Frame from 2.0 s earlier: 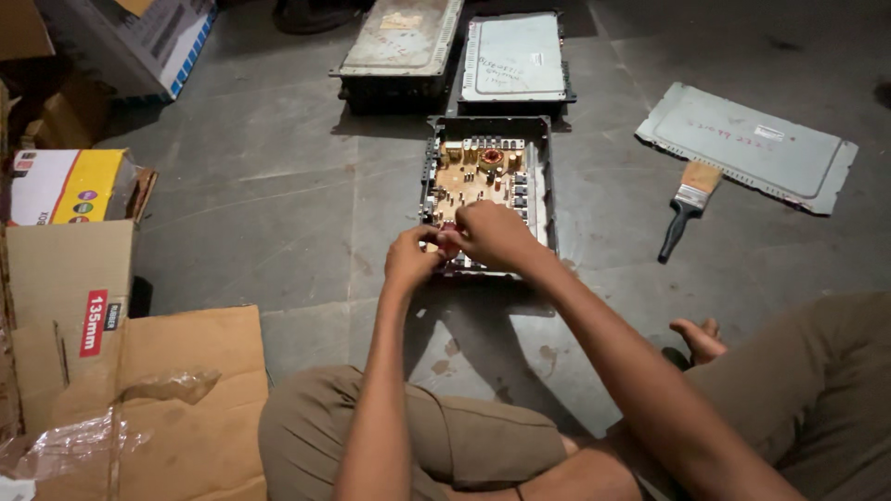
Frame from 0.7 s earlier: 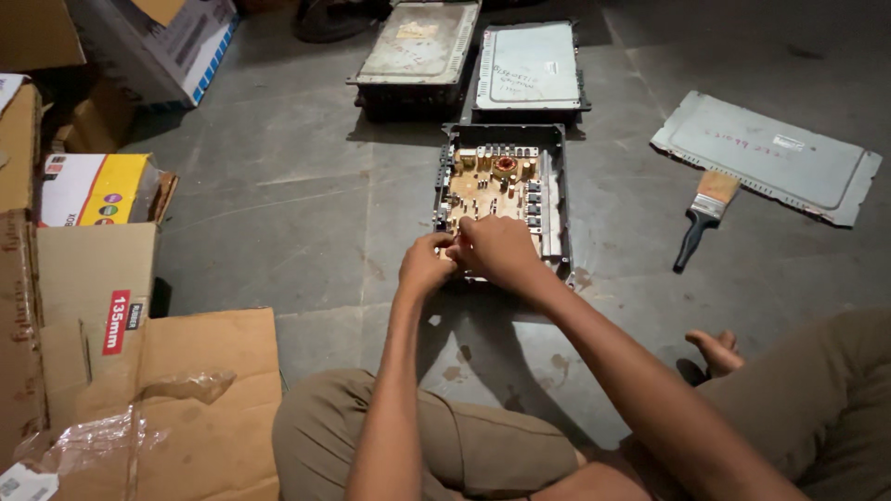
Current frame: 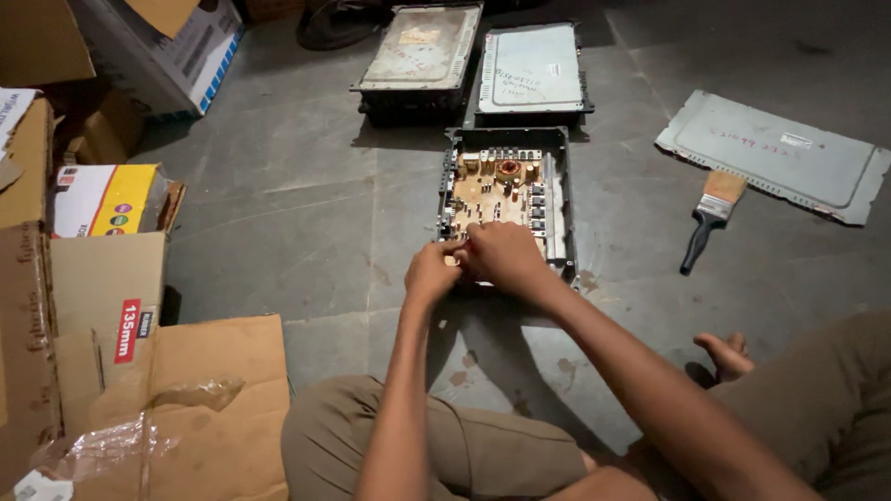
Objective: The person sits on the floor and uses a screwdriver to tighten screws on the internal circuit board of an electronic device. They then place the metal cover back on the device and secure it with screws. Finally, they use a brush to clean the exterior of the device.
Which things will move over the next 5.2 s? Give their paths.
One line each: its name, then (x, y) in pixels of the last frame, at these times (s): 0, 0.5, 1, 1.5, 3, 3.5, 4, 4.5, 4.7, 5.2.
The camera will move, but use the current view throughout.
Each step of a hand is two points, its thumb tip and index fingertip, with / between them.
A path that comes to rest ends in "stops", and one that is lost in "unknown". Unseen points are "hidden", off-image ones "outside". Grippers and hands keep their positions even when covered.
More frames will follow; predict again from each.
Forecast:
red-handled screwdriver: (466, 246) (461, 248) (462, 250) (404, 245) (414, 253) stops
black-handled paintbrush: (711, 214) (711, 214) (711, 214) (713, 210) (542, 147) (470, 144) (469, 132) (510, 161) (487, 142) (479, 182)
left hand: (466, 263)/(466, 244) (462, 265)/(462, 245) (460, 261)/(460, 247) (417, 238)/(405, 249) (427, 261)/(414, 264) stops
right hand: (461, 254)/(480, 244) (465, 262)/(471, 245) (456, 260)/(458, 239) (686, 222)/(712, 230) (556, 144)/(566, 129) (498, 138)/(503, 137) (490, 144)/(505, 139) (501, 149)/(512, 140) (500, 158)/(509, 155) (506, 156)/(512, 163)

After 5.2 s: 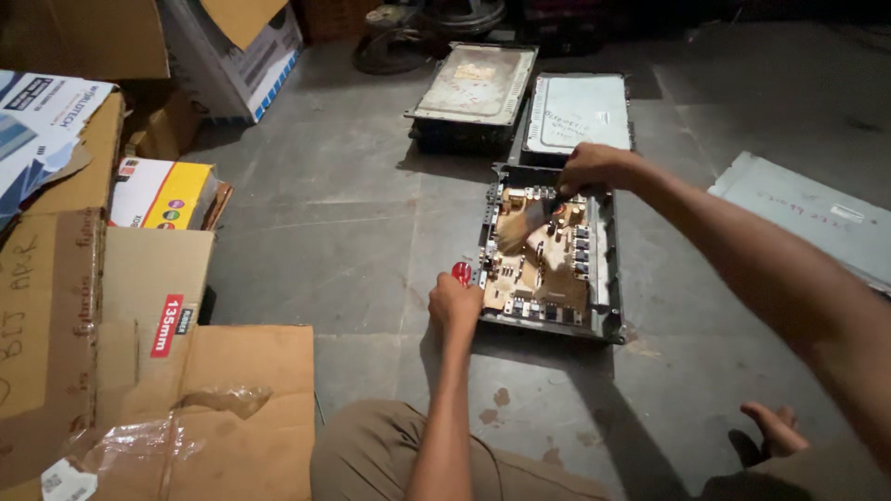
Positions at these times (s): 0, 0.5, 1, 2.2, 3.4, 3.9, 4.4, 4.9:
black-handled paintbrush: (540, 212) (527, 230) (523, 301) (560, 199) (611, 263) (603, 227) (604, 176) (604, 199)
right hand: (561, 188)/(566, 195) (546, 198)/(555, 204) (538, 300)/(528, 289) (580, 190)/(575, 186) (610, 230)/(622, 234) (605, 213)/(613, 202) (605, 171)/(610, 167) (611, 184)/(612, 185)

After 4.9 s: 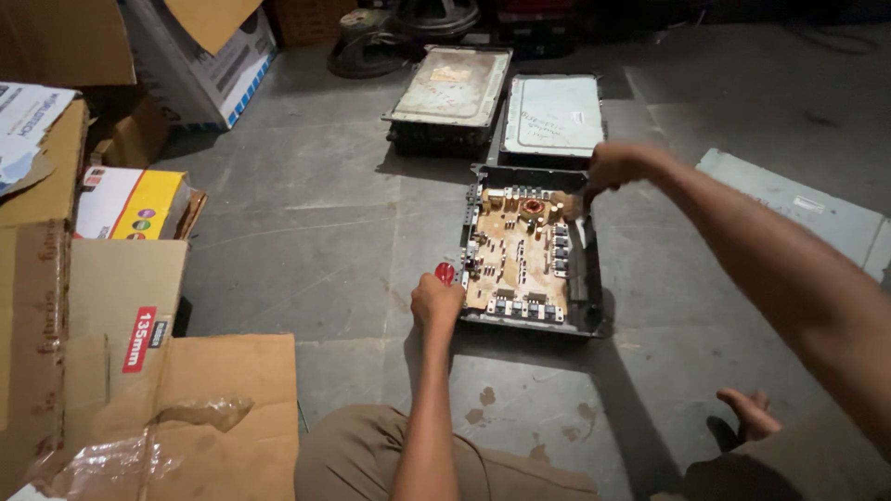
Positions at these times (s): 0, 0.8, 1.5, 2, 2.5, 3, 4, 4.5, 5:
black-handled paintbrush: (583, 199) (587, 285) (579, 275) (587, 294) (510, 256) (523, 294) (683, 246) stops
right hand: (589, 184)/(590, 185) (590, 273)/(606, 262) (576, 252)/(580, 259) (604, 287)/(594, 287) (542, 255)/(528, 255) (554, 279)/(534, 278) (853, 286)/(867, 278) (800, 254)/(801, 251) (795, 257)/(798, 258)

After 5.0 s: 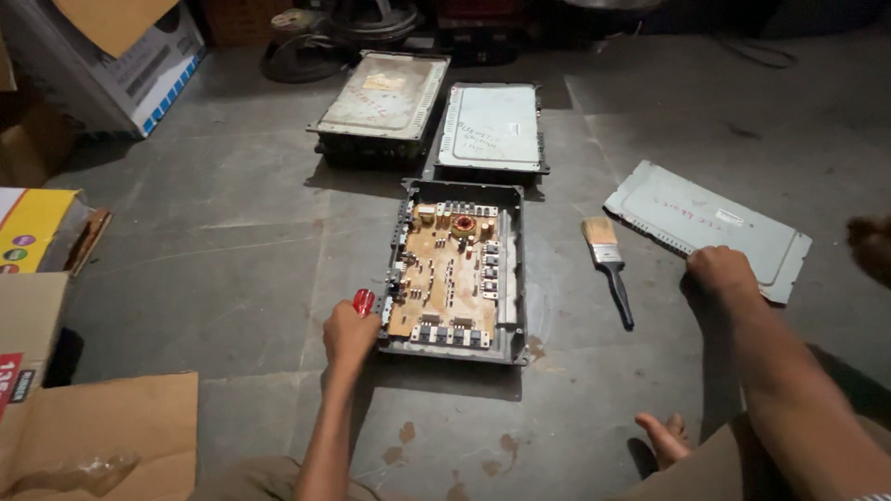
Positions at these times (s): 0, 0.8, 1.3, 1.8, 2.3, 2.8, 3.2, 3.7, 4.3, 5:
red-handled screwdriver: (362, 302) (349, 307) (350, 303) (302, 306) (334, 303) stops
gray metal cover with red writing: (707, 228) (473, 342) (479, 343) (486, 293) (501, 290) (524, 246) (424, 243) (434, 237) (435, 238) (426, 257)
left hand: (369, 316)/(361, 315) (364, 317)/(362, 323) (361, 315)/(358, 321) (325, 308)/(323, 314) (350, 305)/(349, 313) (357, 303)/(361, 313) (350, 307)/(361, 319) stops
right hand: (702, 266)/(705, 267) (429, 373)/(436, 356) (563, 370)/(575, 367) (578, 223)/(562, 193) (535, 313)/(534, 336) (587, 235)/(579, 233) (490, 188)/(483, 195) (502, 188)/(497, 195) (500, 188)/(497, 192) (499, 204)/(492, 206)

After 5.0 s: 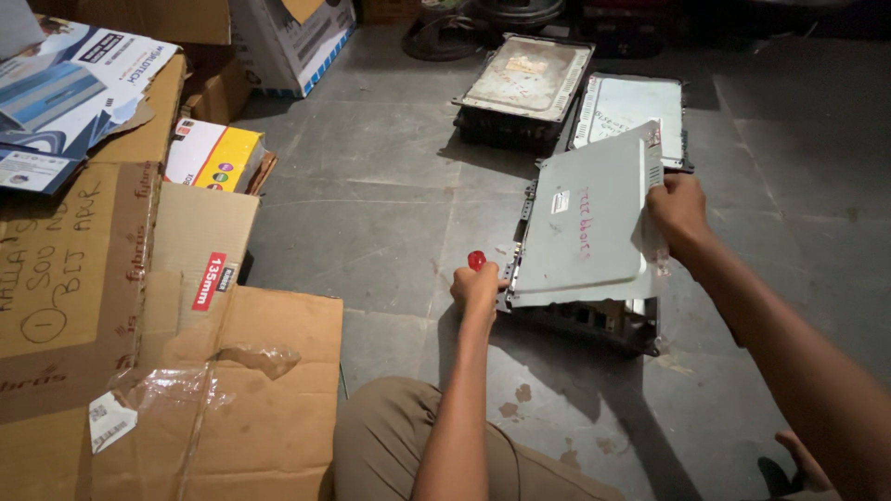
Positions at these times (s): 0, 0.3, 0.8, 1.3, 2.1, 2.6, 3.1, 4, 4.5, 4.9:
red-handled screwdriver: (476, 262) (476, 261) (476, 262) (475, 262) (478, 260) (470, 257) (477, 254) (661, 277) (623, 294) (646, 281)
gray metal cover with red writing: (589, 224) (589, 223) (580, 214) (575, 211) (587, 223) (577, 247) (587, 247) stops
left hand: (489, 268)/(495, 279) (489, 270)/(495, 279) (489, 269)/(495, 279) (488, 268)/(493, 277) (490, 269)/(496, 279) (485, 264)/(489, 275) (491, 260)/(489, 271) (580, 291)/(593, 281) (580, 284)/(588, 270) (606, 281)/(610, 287)
right hand: (657, 190)/(646, 193) (658, 190)/(651, 193) (626, 174)/(630, 179) (620, 164)/(628, 165) (651, 192)/(652, 192) (635, 232)/(664, 221) (592, 267)/(605, 234) (677, 258)/(661, 266) (595, 291)/(598, 281) (621, 283)/(621, 277)

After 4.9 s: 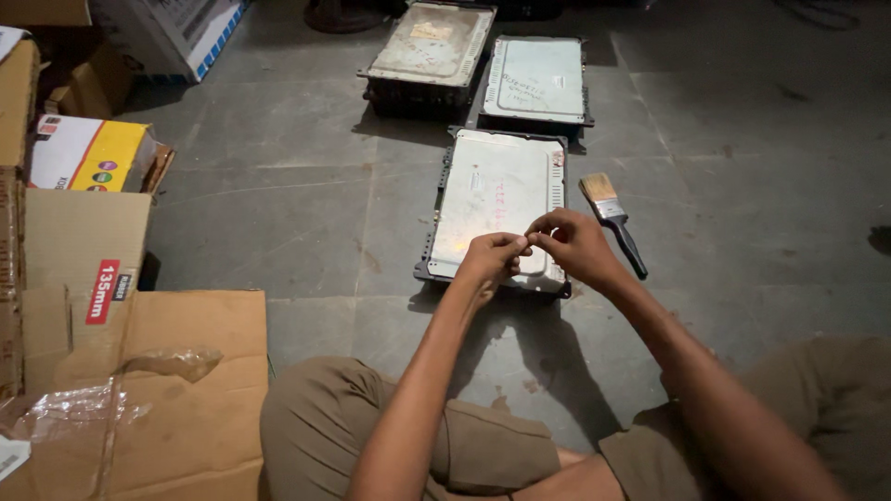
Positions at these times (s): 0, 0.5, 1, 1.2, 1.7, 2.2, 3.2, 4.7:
left hand: (523, 239)/(528, 244) (536, 245)/(536, 247) (536, 245)/(536, 249) (535, 245)/(536, 249) (527, 243)/(530, 246) (519, 233)/(525, 236) (521, 232)/(527, 239) (503, 231)/(514, 246)
right hand: (533, 239)/(534, 233) (554, 218)/(548, 203) (561, 213)/(556, 197) (556, 213)/(554, 200) (538, 237)/(536, 224) (542, 236)/(528, 228) (555, 252)/(548, 236) (564, 251)/(571, 239)

